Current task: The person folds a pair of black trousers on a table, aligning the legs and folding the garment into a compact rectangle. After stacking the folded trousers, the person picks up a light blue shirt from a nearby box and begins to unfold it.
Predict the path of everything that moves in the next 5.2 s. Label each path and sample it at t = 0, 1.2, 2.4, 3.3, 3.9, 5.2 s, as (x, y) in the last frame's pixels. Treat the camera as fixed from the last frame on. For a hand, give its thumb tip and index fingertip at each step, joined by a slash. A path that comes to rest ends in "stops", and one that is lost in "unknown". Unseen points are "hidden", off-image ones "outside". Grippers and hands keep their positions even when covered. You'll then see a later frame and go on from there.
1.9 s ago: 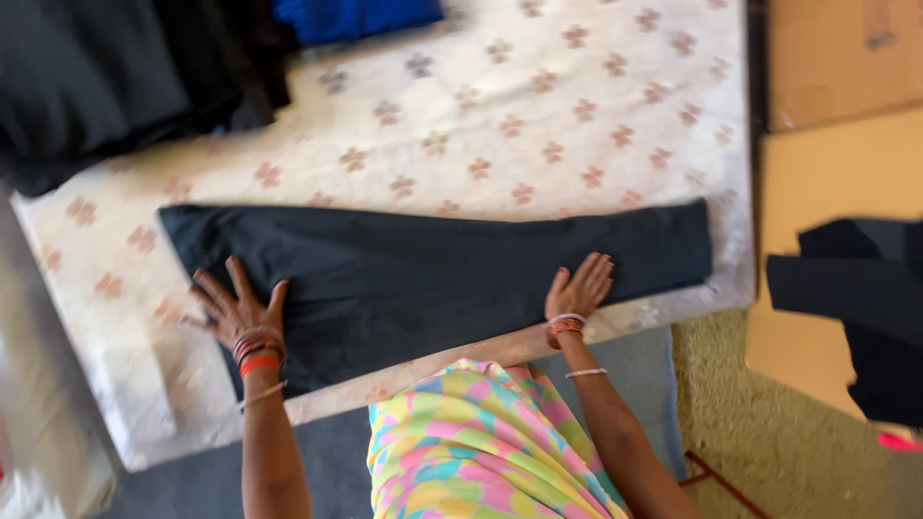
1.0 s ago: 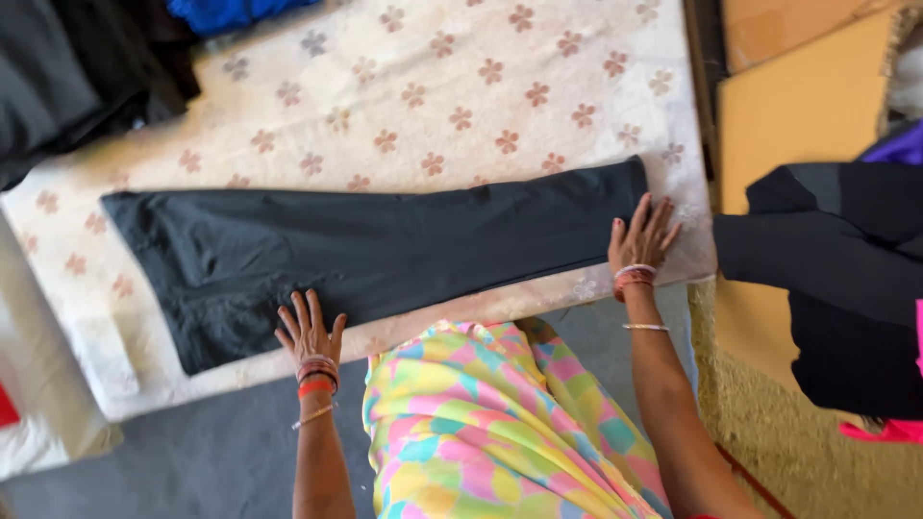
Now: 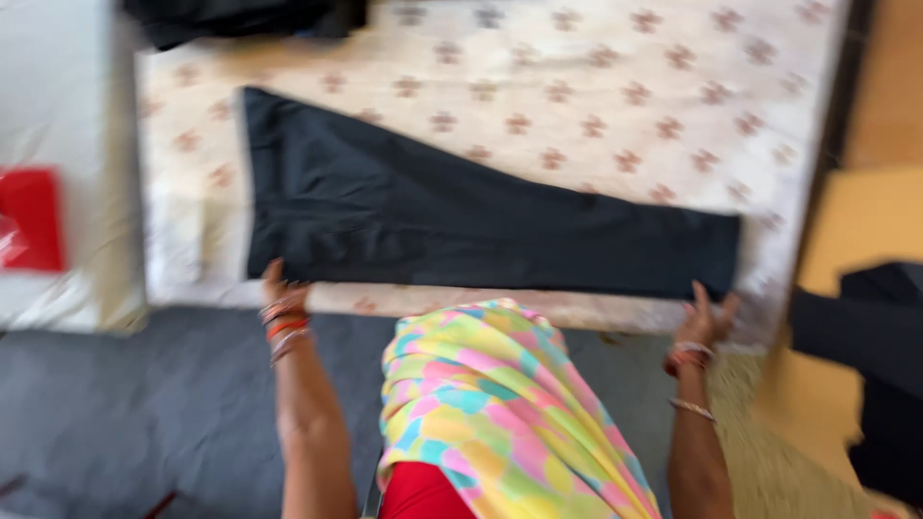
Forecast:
black trousers: (461, 223) (399, 219) (446, 201) (428, 203) (429, 192) (434, 203)
left hand: (275, 259)/(278, 258) (117, 188)/(51, 184) (232, 86)/(201, 93) (257, 275)/(243, 284) (267, 271)/(251, 285) (274, 269)/(253, 275)
right hand: (689, 303)/(696, 283) (731, 283)/(735, 279) (708, 181)/(716, 180) (703, 240)/(725, 231) (706, 234)/(720, 244) (721, 174)/(730, 182)

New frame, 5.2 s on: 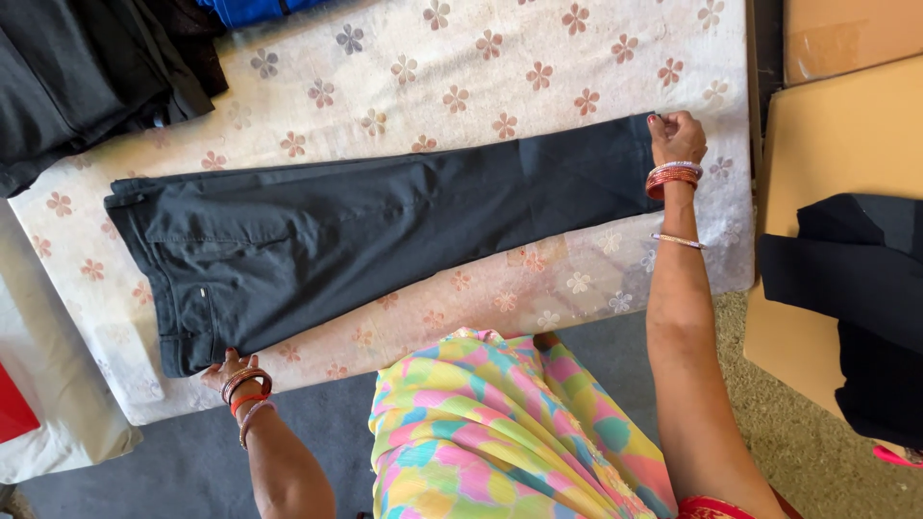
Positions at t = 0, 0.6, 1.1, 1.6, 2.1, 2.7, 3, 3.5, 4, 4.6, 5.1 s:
black trousers: (368, 231) (370, 232) (370, 230) (371, 228) (371, 232) (380, 227) (371, 220) (366, 225) (348, 220) (340, 221) (304, 215)
left hand: (232, 351)/(215, 362) (237, 353)/(218, 365) (236, 348)/(221, 361) (236, 345)/(214, 357) (237, 343)/(201, 364) (371, 221)/(336, 193) (349, 188)/(316, 166) (331, 161)/(334, 156) (373, 167)/(347, 142) (432, 202)/(398, 162) (445, 225)/(413, 181)
right hand: (652, 116)/(665, 121) (666, 131)/(670, 130) (656, 186)/(670, 183) (664, 197)/(673, 200) (630, 184)/(649, 170) (592, 143)/(612, 100) (602, 121)/(625, 85) (612, 116)/(619, 108) (537, 143)/(556, 108) (621, 185)/(660, 147) (535, 177)/(559, 135)

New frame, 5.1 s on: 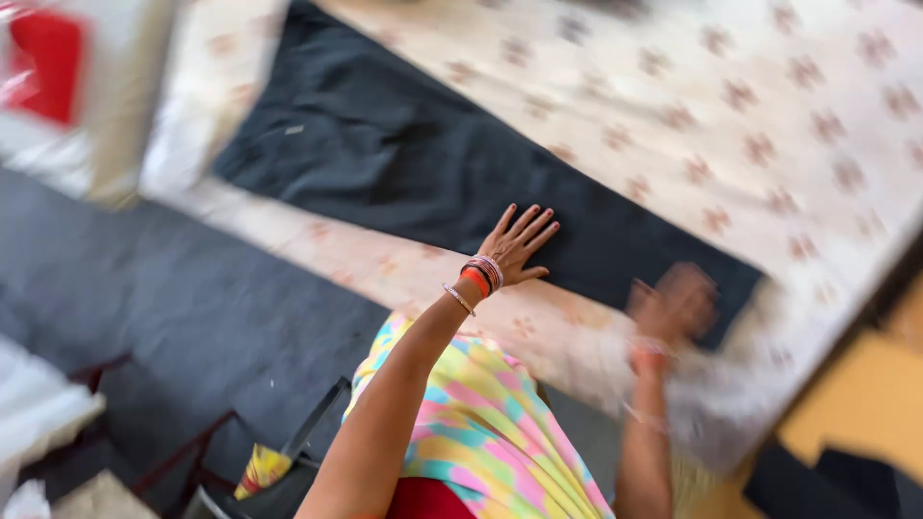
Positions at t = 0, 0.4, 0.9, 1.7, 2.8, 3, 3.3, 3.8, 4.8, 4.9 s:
left hand: (548, 271)/(554, 220) (419, 168)/(387, 134) (356, 173)/(347, 135) (379, 134)/(379, 96) (379, 45)/(386, 2) (411, 169)/(417, 124) (333, 109)/(311, 67) (387, 140)/(368, 95) (468, 162)/(467, 123) (468, 162)/(466, 124)
right hand: (641, 290)/(687, 275) (687, 307)/(742, 300) (594, 236)/(640, 237) (587, 228)/(632, 226) (588, 232)/(629, 226) (581, 242)/(622, 236) (581, 250)/(623, 242) (526, 230)/(570, 222) (700, 286)/(738, 280) (717, 301)/(738, 297)

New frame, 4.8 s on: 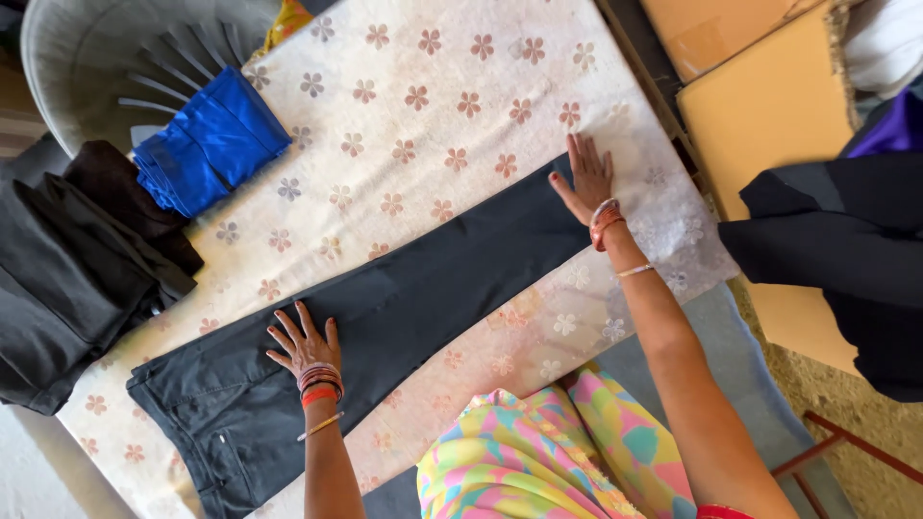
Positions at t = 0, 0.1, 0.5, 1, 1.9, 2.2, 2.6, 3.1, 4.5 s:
black trousers: (368, 329) (368, 329) (357, 341) (356, 348) (356, 353) (354, 352) (353, 353) (355, 351) (356, 343)
left hand: (329, 321)/(295, 303) (329, 323)/(293, 308) (410, 351)/(391, 329) (404, 361)/(387, 344) (464, 364)/(459, 331) (478, 348)/(472, 330) (472, 331)/(476, 321) (478, 329)/(479, 328) (438, 309)/(426, 289)
right hand: (552, 176)/(566, 138) (573, 170)/(582, 144) (589, 236)/(610, 224) (565, 245)/(572, 245) (520, 208)/(522, 167) (531, 166)/(535, 124) (566, 171)/(580, 164) (552, 160)/(567, 156) (495, 220)/(517, 180)

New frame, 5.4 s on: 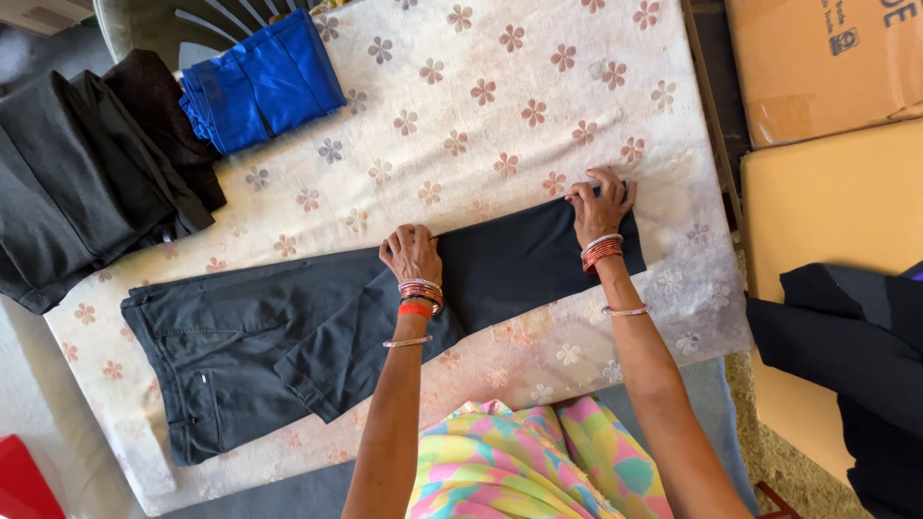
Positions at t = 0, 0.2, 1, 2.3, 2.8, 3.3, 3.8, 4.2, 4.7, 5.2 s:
black trousers: (368, 314) (368, 311) (373, 321) (364, 334) (335, 352) (249, 398) (347, 346) (313, 357) (286, 383) (321, 349)
left hand: (434, 236)/(427, 231) (432, 238)/(426, 233) (442, 278)/(429, 252) (229, 434)/(228, 420) (141, 466)/(133, 457) (61, 492)/(58, 508) (185, 459)/(178, 438) (205, 441)/(202, 431) (253, 413)/(245, 402) (293, 391)/(255, 381)
right hand: (569, 193)/(572, 195) (571, 192)/(572, 178) (579, 212)/(606, 175) (401, 314)/(410, 272) (316, 369)/(303, 329) (314, 476)/(288, 464) (328, 302)/(322, 265) (321, 261)/(329, 222) (466, 322)/(475, 300) (399, 372)/(395, 351)

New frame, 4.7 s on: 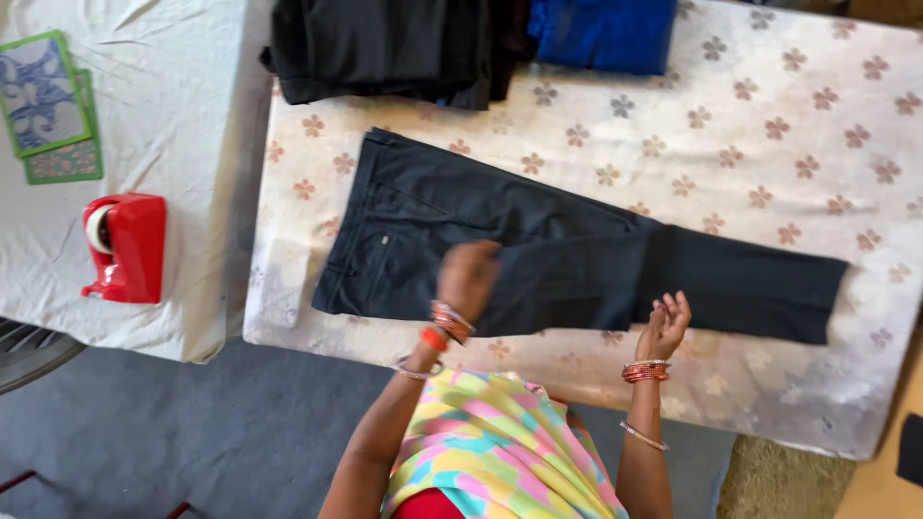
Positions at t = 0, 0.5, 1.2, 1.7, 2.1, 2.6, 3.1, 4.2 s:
black trousers: (541, 257) (528, 253) (555, 263) (564, 256) (570, 255) (581, 257) stops
left hand: (493, 265)/(492, 252) (483, 274)/(455, 246) (598, 314)/(596, 293) (538, 324)/(535, 309) (536, 327)/(537, 313) (539, 326)/(539, 311) (562, 300)/(551, 262) (630, 239)/(622, 206)
right hand: (661, 304)/(679, 290) (590, 310)/(588, 292) (772, 293)/(768, 291) (814, 281)/(819, 275) (830, 284)/(836, 284) (848, 291)/(862, 291) (623, 285)/(632, 245) (834, 288)/(881, 276)

